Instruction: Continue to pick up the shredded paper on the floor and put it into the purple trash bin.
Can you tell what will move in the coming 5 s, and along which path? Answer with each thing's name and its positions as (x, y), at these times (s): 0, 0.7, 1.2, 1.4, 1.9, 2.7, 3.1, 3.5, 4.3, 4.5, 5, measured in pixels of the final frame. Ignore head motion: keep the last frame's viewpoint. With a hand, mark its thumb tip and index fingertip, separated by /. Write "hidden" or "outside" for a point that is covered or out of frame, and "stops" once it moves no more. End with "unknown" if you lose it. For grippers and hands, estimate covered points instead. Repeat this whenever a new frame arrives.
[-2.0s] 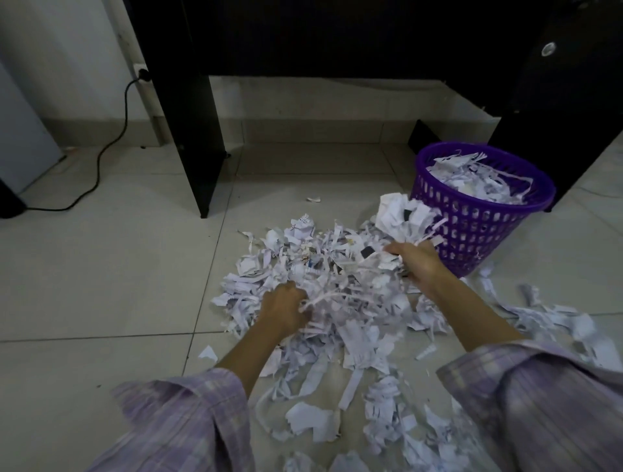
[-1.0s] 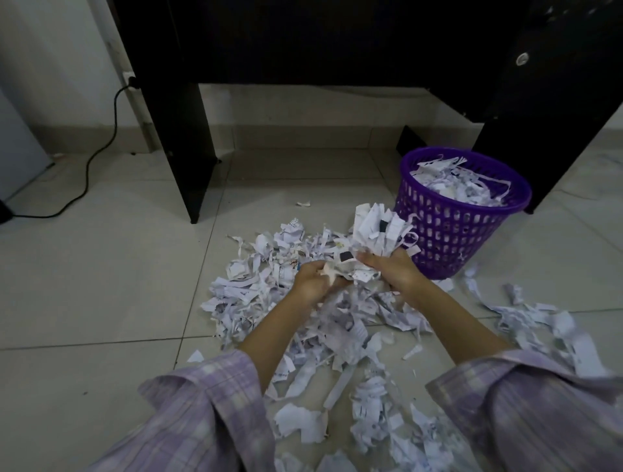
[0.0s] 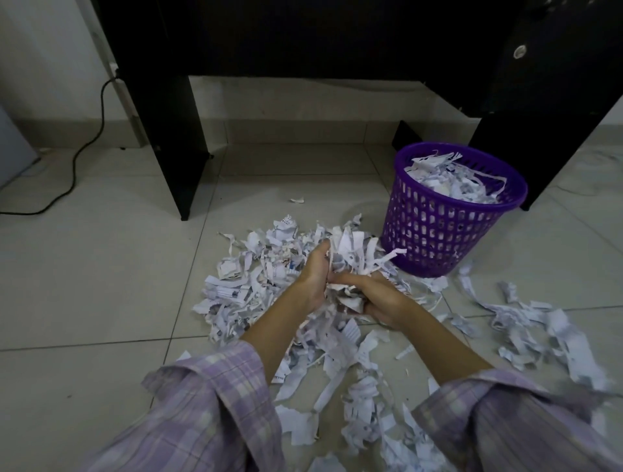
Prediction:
bunch of shredded white paper: (352, 263) (412, 231) (410, 231) (389, 240) (384, 248) (346, 252) (351, 250) (374, 248) (391, 244) (403, 228) (479, 147)
left hand: (332, 241)/(358, 258) (302, 300)/(306, 316) (313, 293)/(308, 263) (338, 279)/(331, 248) (359, 246)/(344, 248) (340, 267)/(338, 273) (349, 255)/(328, 252) (378, 246)/(369, 246) (378, 268)/(360, 221) (383, 224)/(384, 205) (425, 181)/(424, 168)
right hand: (327, 283)/(327, 284) (378, 247)/(380, 251) (381, 248)/(384, 253) (363, 251)/(373, 258) (361, 265)/(373, 261) (345, 284)/(345, 273) (364, 256)/(354, 262) (372, 269)/(368, 264) (378, 243)/(371, 246) (393, 223)/(391, 223) (473, 152)/(477, 155)

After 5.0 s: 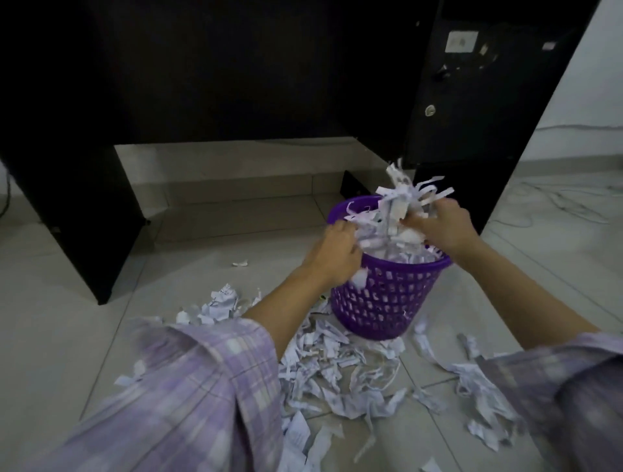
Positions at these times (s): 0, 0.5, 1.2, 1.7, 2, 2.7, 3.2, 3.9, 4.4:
bunch of shredded white paper: (401, 207) (380, 235) (382, 233) (390, 237) (385, 240) (394, 232) (383, 231) hidden hidden
bunch of shredded white paper: hidden hidden hidden hidden hidden hidden hidden (261, 326) (267, 339)
left hand: (356, 245)/(355, 228) (382, 257)/(376, 229) (390, 253)/(382, 241) (376, 255)/(374, 236) (370, 258)/(367, 257) (375, 229)/(373, 208) (304, 278)/(304, 279) (243, 334)/(232, 308) (247, 342)/(247, 332)
right hand: (398, 211)/(404, 213) (405, 253)/(399, 252) (397, 258)/(378, 243) (384, 269)/(388, 270) (382, 274)/(387, 275) (413, 227)/(402, 218) (370, 275)/(353, 274) (263, 336)/(285, 294) (282, 350)/(282, 339)

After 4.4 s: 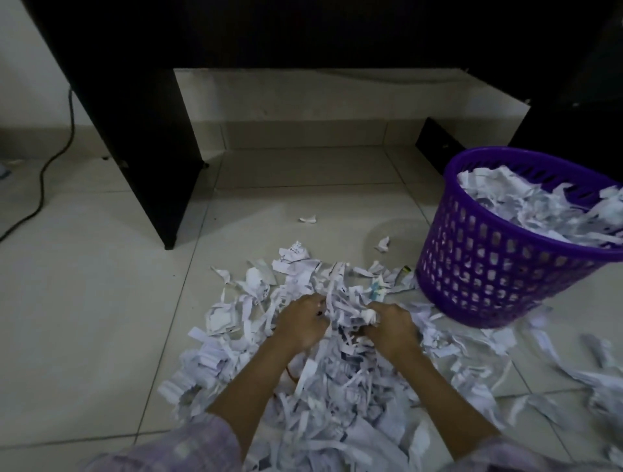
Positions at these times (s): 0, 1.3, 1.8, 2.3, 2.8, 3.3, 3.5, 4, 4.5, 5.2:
bunch of shredded white paper: (345, 313) (326, 340) (368, 334) (381, 347) (411, 338) (447, 319) (449, 322) (475, 319) (523, 296) (513, 296)
left hand: (326, 315)/(323, 303) (314, 357)/(303, 358) (388, 327)/(388, 342) (367, 366)/(352, 337) (424, 327)/(391, 294) (460, 365)/(416, 311) (492, 401)/(426, 334) (420, 408)/(406, 385) (359, 393)/(354, 382) (391, 394)/(385, 425)
right hand: (361, 327)/(360, 314) (331, 378)/(345, 368) (355, 371)/(361, 324) (378, 384)/(388, 329) (392, 392)/(401, 293) (435, 352)/(427, 319) (443, 347)/(437, 317) (484, 323)/(470, 307) (535, 303)/(510, 293) (532, 300)/(506, 287)

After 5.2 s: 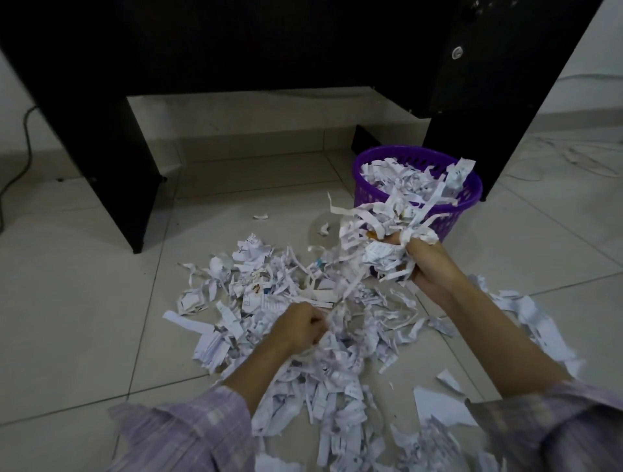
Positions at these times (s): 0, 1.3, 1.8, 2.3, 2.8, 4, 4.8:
bunch of shredded white paper: (386, 238) (353, 258) (342, 288) (333, 289) (344, 294) (371, 255) (433, 129)
left hand: (323, 322)/(317, 339) (312, 245)/(338, 266) (360, 247)/(362, 276) (339, 292)/(343, 290) (350, 275)/(349, 292) (352, 243)/(367, 255) (412, 139)/(403, 167)
right hand: (395, 239)/(382, 233) (367, 250)/(356, 246) (346, 300)/(337, 259) (328, 328)/(332, 261) (339, 314)/(335, 279) (348, 284)/(350, 252) (427, 161)/(442, 130)

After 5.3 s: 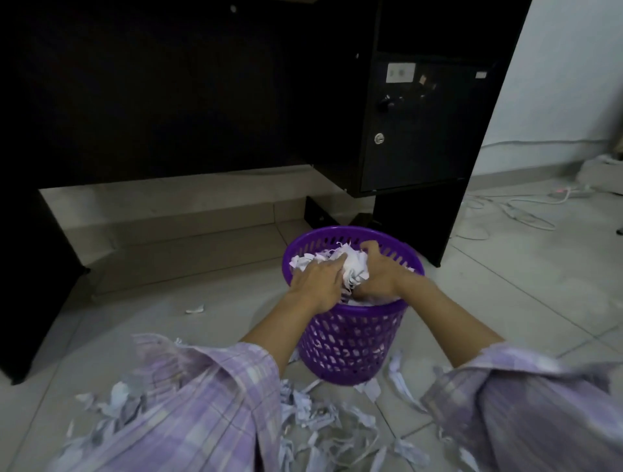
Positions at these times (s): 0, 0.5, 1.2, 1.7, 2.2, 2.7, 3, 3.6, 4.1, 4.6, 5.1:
left hand: (339, 270)/(343, 250) (340, 286)/(338, 267) (341, 286)/(338, 288) (339, 279)/(330, 263) (315, 275)/(312, 262) (205, 445)/(202, 421) outside/(155, 463) outside outside outside (245, 470)/(232, 437)
right hand: (350, 292)/(361, 247) (355, 297)/(344, 267) (355, 313)/(361, 293) (354, 276)/(358, 266) (355, 260)/(347, 253) outside/(275, 424) outside outside outside outside outside/(242, 451)

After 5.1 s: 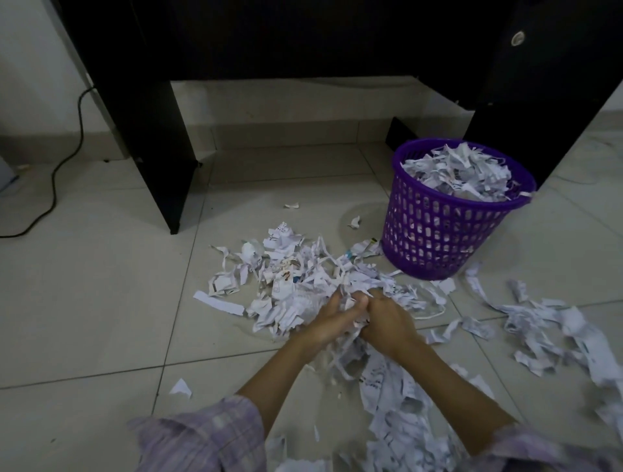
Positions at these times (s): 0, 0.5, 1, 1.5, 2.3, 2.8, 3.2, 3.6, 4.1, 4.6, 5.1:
bunch of shredded white paper: (351, 316) (348, 311) (360, 303) (365, 301) (387, 301) (401, 290) (427, 289) (457, 294) (502, 174) (470, 149) (473, 170)
left hand: (367, 294)/(346, 282) (371, 311)/(350, 297) (360, 275)/(340, 276) (355, 263)/(344, 274) (379, 279)/(345, 271) (400, 264)/(395, 278) (399, 252)/(411, 271) (428, 275)/(448, 294) (451, 154)/(445, 179) (443, 175)/(448, 117) (433, 186)/(449, 156)
right hand: (363, 325)/(349, 294) (349, 341)/(350, 286) (357, 319)/(363, 282) (364, 289)/(352, 288) (387, 295)/(386, 289) (412, 274)/(386, 276) (441, 270)/(413, 268) (469, 281)/(450, 275) (503, 168)/(482, 170) (460, 159)/(472, 135) (478, 203)/(481, 167)

